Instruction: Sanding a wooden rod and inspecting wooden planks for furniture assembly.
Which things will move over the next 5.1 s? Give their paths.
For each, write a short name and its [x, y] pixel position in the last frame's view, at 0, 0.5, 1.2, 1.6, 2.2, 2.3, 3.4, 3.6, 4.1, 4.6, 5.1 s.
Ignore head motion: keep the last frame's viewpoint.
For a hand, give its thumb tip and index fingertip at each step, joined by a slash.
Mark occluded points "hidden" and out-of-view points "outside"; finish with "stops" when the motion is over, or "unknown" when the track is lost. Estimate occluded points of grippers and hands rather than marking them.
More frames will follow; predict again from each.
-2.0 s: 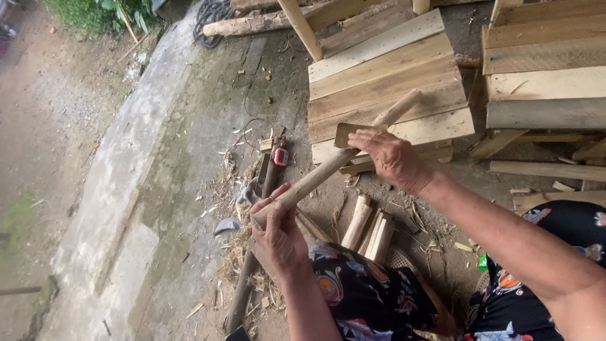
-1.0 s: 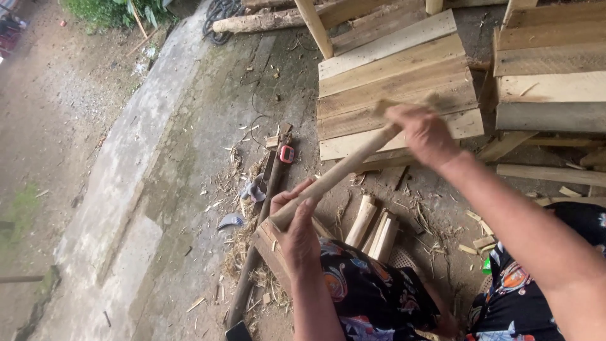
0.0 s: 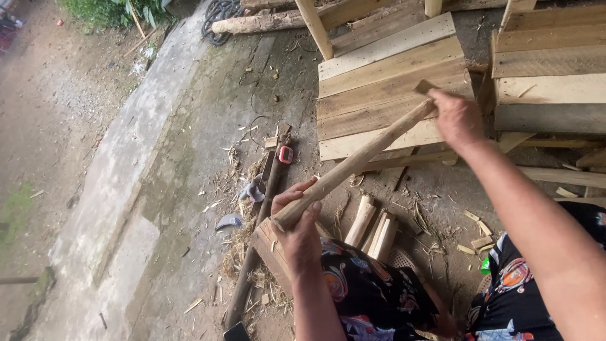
round wooden rod: [356, 162] [357, 165] [358, 168] [363, 164] [360, 169] [362, 167] [353, 172] [352, 171] [353, 175] [354, 171] [358, 171]
piece of sandpaper: [426, 88] [362, 136] [418, 92] [332, 171] [418, 94] [399, 106] [333, 174] [342, 161] [410, 101] [360, 133] [404, 103]
left hand: [321, 200]/[301, 194] [323, 198]/[303, 191] [329, 201]/[313, 194] [332, 199]/[313, 193] [332, 197]/[318, 189] [333, 197]/[317, 189] [320, 200]/[306, 192] [320, 199]/[305, 191] [326, 203]/[309, 196] [327, 205]/[309, 203] [323, 204]/[312, 204]
right hand: [439, 101]/[425, 94] [385, 147]/[351, 143] [429, 106]/[420, 98] [366, 177]/[338, 173] [435, 111]/[422, 100] [418, 126]/[399, 115] [371, 178]/[340, 175] [371, 173]/[347, 163] [423, 125]/[405, 118] [392, 143]/[369, 142] [423, 122]/[405, 111]

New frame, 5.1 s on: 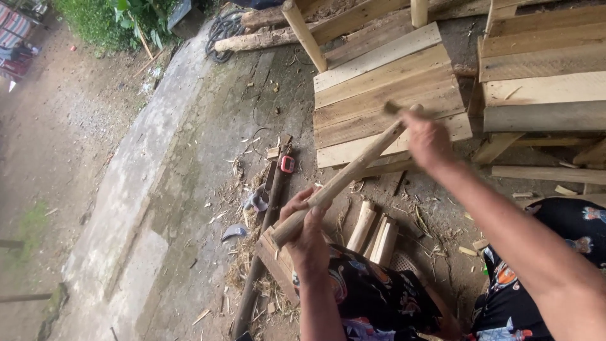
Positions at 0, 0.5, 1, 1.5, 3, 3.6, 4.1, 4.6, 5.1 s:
piece of sandpaper: [392, 109] [371, 125] [362, 136] [405, 101] [357, 161] [389, 107] [381, 113] [387, 109] [399, 99]
left hand: [317, 206]/[307, 207] [319, 213]/[306, 210] [323, 212]/[306, 209] [330, 218]/[313, 215] [339, 220]/[326, 200] [342, 215]/[329, 208] [345, 222]/[336, 217] [330, 218]/[323, 215] [312, 211]/[307, 208]
right hand: [411, 125]/[394, 116] [395, 130]/[376, 125] [389, 151]/[350, 140] [425, 111]/[410, 105] [396, 164]/[366, 160] [411, 117]/[399, 120] [409, 119]/[385, 111] [402, 106]/[399, 119] [398, 111]/[409, 116]

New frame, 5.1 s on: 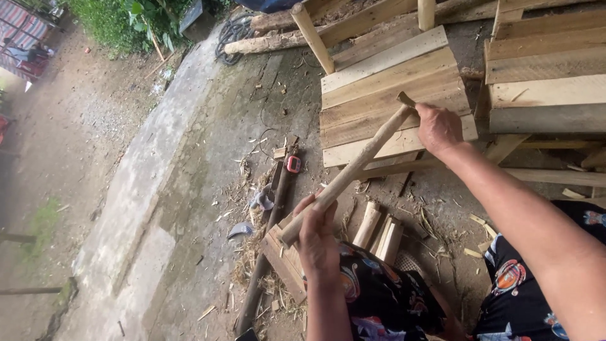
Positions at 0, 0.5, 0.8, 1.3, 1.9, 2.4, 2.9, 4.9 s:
round wooden rod: [347, 175] [284, 202] [223, 335] [328, 303] [340, 279] [373, 216] stops
piece of sandpaper: [406, 99] [417, 120] [438, 118] [440, 129] [480, 124] [465, 125] [436, 113] [443, 115]
left hand: [319, 206]/[315, 203] [274, 259]/[265, 258] [236, 299]/[213, 296] [358, 268]/[348, 249] [390, 245]/[383, 234] [380, 228]/[373, 212] [332, 180]/[319, 162] unknown
right hand: [405, 111]/[416, 116] [432, 131]/[455, 140] [457, 123]/[445, 114] [466, 134]/[454, 128] [511, 129]/[497, 118] [495, 133]/[478, 117] [458, 113]/[451, 127] [458, 114]/[445, 103]

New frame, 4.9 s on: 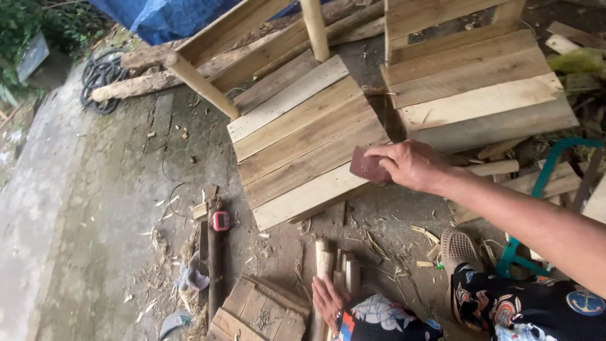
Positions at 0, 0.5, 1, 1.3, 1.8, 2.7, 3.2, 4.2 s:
piece of sandpaper: [369, 165] [599, 186] outside outside outside outside stops
pale wooden plank: [597, 204] [597, 204] [597, 204] [597, 204] [597, 204] [589, 216] [573, 186] [438, 193]
right hand: [384, 163]/[368, 152] [506, 152]/[496, 136] [598, 255]/[600, 242] outside outside [589, 265]/[587, 257] outside/[598, 244] [532, 219]/[519, 206]

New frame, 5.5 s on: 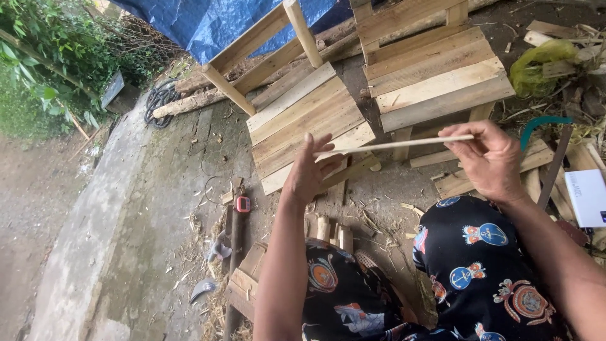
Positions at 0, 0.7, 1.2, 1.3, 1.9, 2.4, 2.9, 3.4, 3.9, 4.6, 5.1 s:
pale wooden plank: [394, 145] [376, 157] [376, 158] [376, 159] [373, 157] [376, 154] [380, 145] [355, 142] [325, 161] [330, 159] [337, 151]
left hand: [315, 139]/[332, 135] [305, 142]/[308, 139] [303, 139]/[302, 154] [304, 140]/[301, 152] [300, 139]/[301, 156] [298, 139]/[307, 152] [318, 159]/[308, 138] [298, 162]/[288, 146] [276, 189]/[269, 178] [289, 186]/[283, 176] [295, 173]/[289, 168]
right hand: [451, 144]/[455, 136] [443, 154]/[435, 135] [441, 151]/[432, 145] [440, 153]/[430, 144] [444, 139]/[436, 144] [438, 153]/[432, 143] [441, 155]/[440, 121] [413, 144]/[408, 111] [371, 159]/[365, 134] [377, 152]/[374, 134] [379, 142]/[379, 127]

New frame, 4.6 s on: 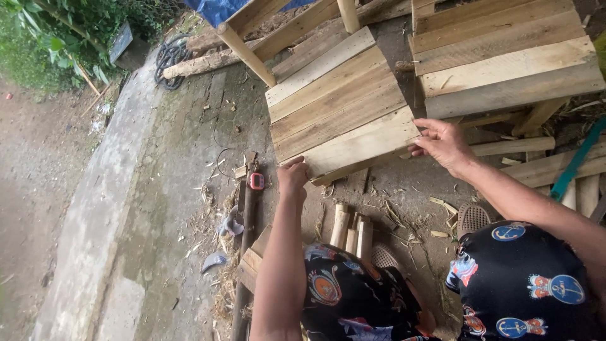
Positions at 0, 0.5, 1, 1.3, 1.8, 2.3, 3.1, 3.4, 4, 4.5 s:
pale wooden plank: [358, 145] [367, 137] [368, 134] [365, 139] stops
tan wooden plank: hidden hidden hidden hidden [575, 264] [575, 264] [576, 264] [576, 265] outside outside
left hand: [309, 171]/[303, 159] [317, 158]/[309, 150] [329, 157]/[315, 145] [320, 159]/[304, 148] [312, 172]/[303, 160] [321, 176]/[312, 162] [322, 179]/[315, 165] [319, 179]/[312, 166] [321, 178]/[313, 166] [331, 179]/[323, 160]
right hand: [416, 143]/[414, 121] [417, 131]/[420, 112] [421, 139]/[423, 116] [491, 150]/[486, 140] outside [592, 246]/[592, 238] [572, 275]/[587, 268] [574, 288]/[594, 287] outside outside

